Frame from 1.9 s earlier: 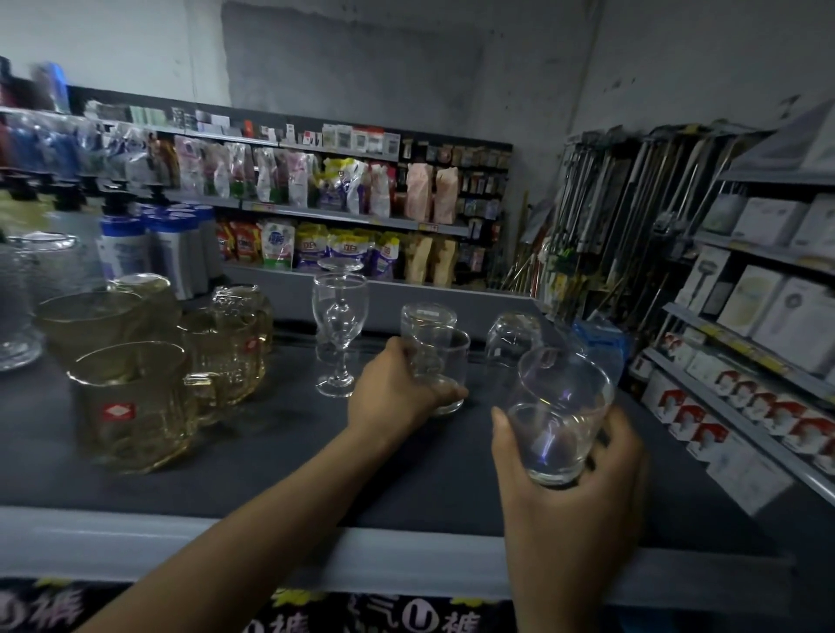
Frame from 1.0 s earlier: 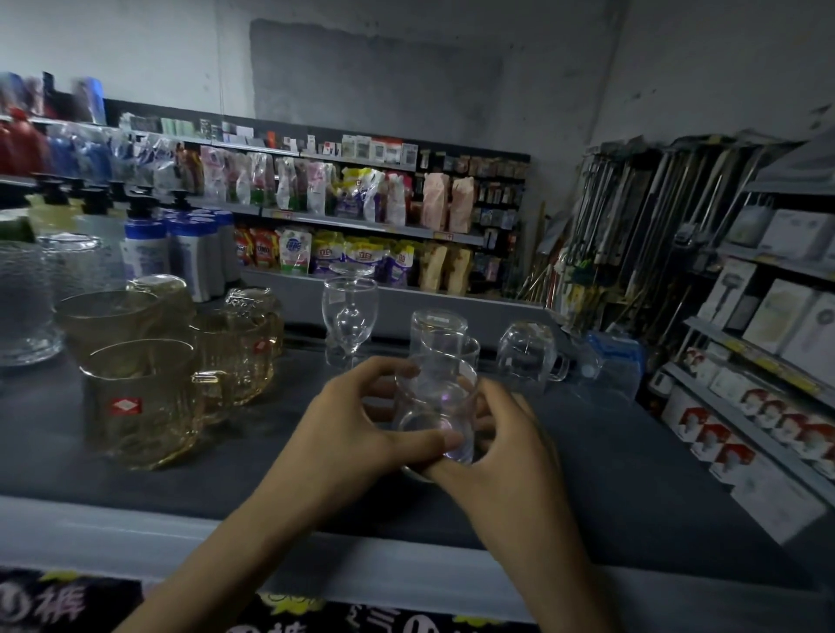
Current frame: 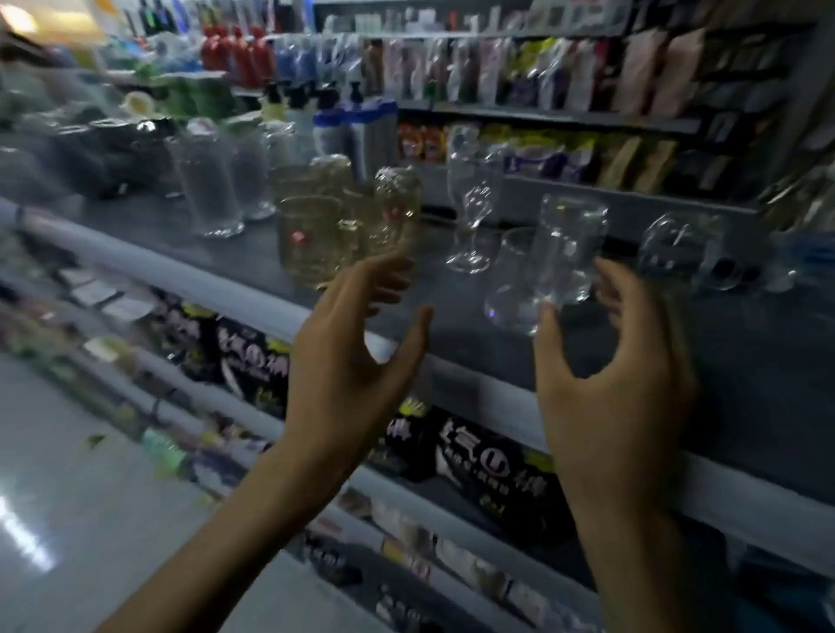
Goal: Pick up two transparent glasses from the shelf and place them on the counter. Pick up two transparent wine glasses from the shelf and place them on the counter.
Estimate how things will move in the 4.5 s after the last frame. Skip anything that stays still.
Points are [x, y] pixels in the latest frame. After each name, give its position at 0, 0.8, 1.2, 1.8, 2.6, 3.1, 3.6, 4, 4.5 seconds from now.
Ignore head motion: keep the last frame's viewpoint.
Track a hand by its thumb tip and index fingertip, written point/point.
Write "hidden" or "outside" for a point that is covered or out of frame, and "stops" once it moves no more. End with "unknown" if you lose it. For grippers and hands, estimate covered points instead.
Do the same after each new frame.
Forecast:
left hand: [428, 307]/[406, 264] outside outside outside outside outside outside outside outside
right hand: [548, 304]/[598, 263] outside outside outside outside outside outside [21, 105]/[19, 94] outside

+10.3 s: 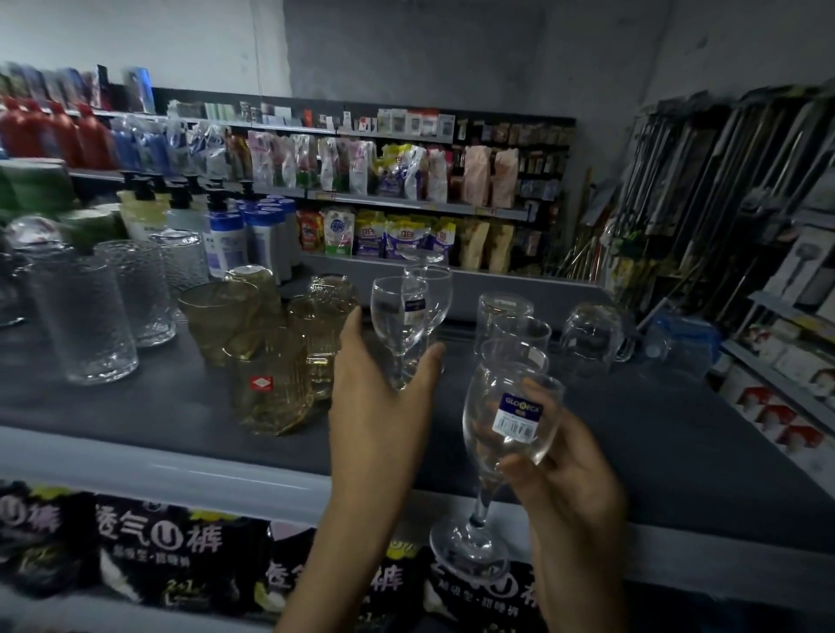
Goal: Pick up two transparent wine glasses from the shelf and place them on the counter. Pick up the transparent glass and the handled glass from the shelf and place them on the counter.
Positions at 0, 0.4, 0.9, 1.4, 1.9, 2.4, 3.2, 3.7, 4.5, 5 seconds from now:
clear wine glass with label: [502, 450] [454, 428] [422, 357] [428, 365] [415, 374] [415, 374] hidden hidden hidden hidden
left hand: [443, 344]/[364, 300] [432, 443]/[419, 365] [421, 356]/[398, 308] [422, 345]/[393, 311] [382, 390]/[358, 352] outside unknown
right hand: [487, 465]/[511, 389] [434, 483]/[482, 369] [413, 372]/[451, 313] [418, 369]/[452, 319] [441, 417]/[484, 350] outside outside outside outside outside

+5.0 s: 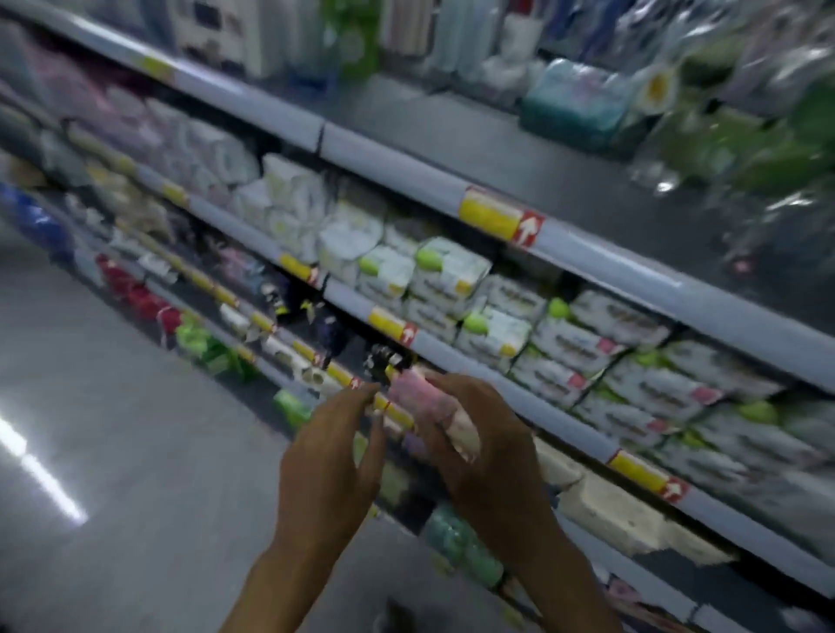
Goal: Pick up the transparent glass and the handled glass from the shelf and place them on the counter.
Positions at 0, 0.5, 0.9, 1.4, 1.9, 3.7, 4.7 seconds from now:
clear glass tumbler: [665, 159] [665, 159] [665, 159] [655, 157] [636, 113] outside hidden
gold-rimmed glass mug with red sticker: [770, 248] [770, 248] [770, 248] [804, 252] [751, 215] hidden hidden
left hand: [382, 420]/[377, 388] [658, 179]/[672, 120] [673, 175]/[671, 122] [666, 180]/[645, 158] [646, 138]/[617, 119] unknown
right hand: [423, 410]/[423, 379] [769, 248]/[827, 203] [723, 226]/outside [739, 232]/outside [695, 213]/[828, 160] unknown

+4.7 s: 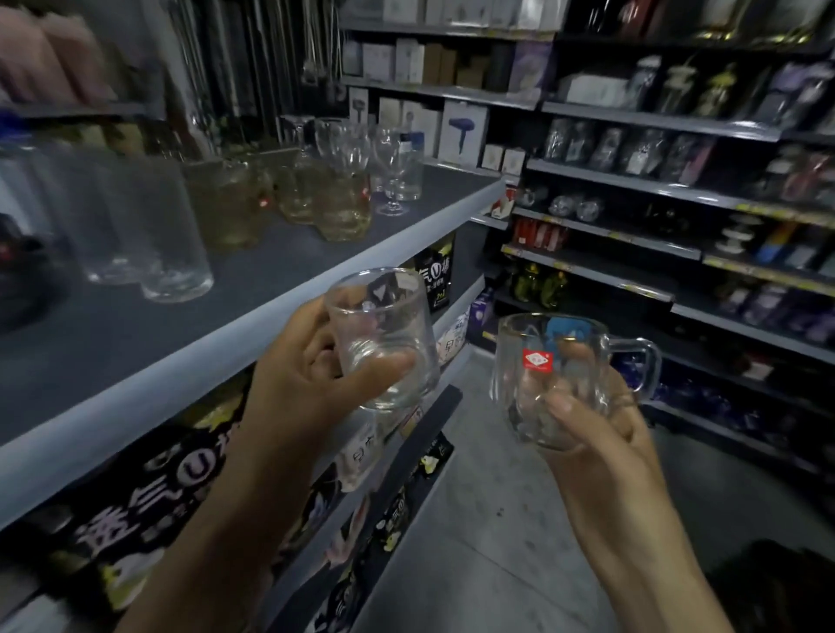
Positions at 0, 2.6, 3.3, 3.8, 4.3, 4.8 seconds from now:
clear glass tumbler: [384, 339] [446, 176] stops
gold-rimmed glass mug with red sticker: [553, 380] [501, 133] [514, 140] [469, 152] [430, 151] [426, 151]
left hand: [407, 375]/[378, 303] [470, 174]/[434, 154] [522, 146]/[499, 129] [478, 149]/[458, 137] [440, 148]/[418, 140] [449, 139]/[409, 145]
right hand: [541, 414]/[564, 354] [506, 145]/[483, 126] [523, 150]/[491, 137] [472, 163]/[459, 136] [433, 169]/[420, 149] [428, 172]/[414, 156]

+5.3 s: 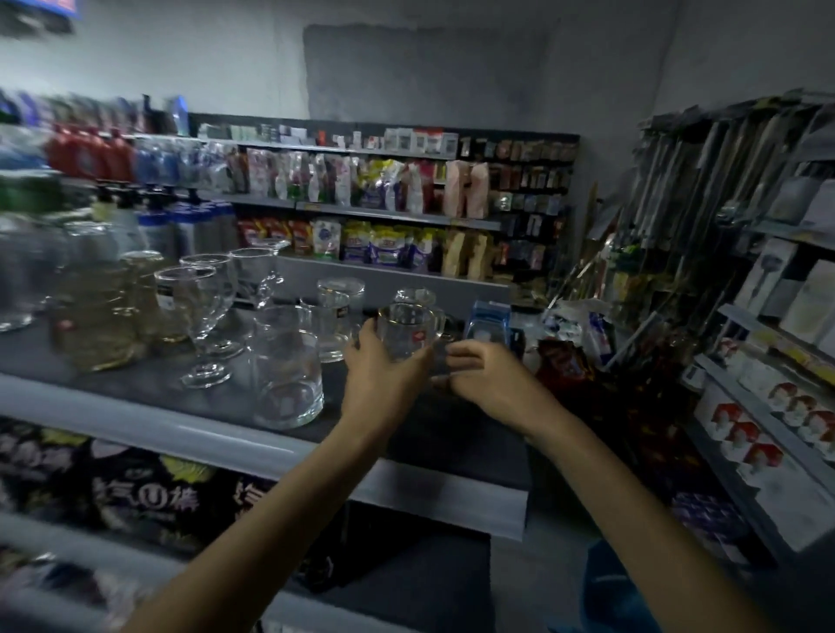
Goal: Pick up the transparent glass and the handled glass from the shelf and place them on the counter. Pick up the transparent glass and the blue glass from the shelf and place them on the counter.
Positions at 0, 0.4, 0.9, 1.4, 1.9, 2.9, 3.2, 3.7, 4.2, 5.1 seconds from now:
left hand: [440, 343]/[387, 321] [326, 556]/[325, 515] outside unknown
right hand: [436, 384]/[439, 352] [414, 533]/[401, 464] outside outside outside outside outside outside outside outside

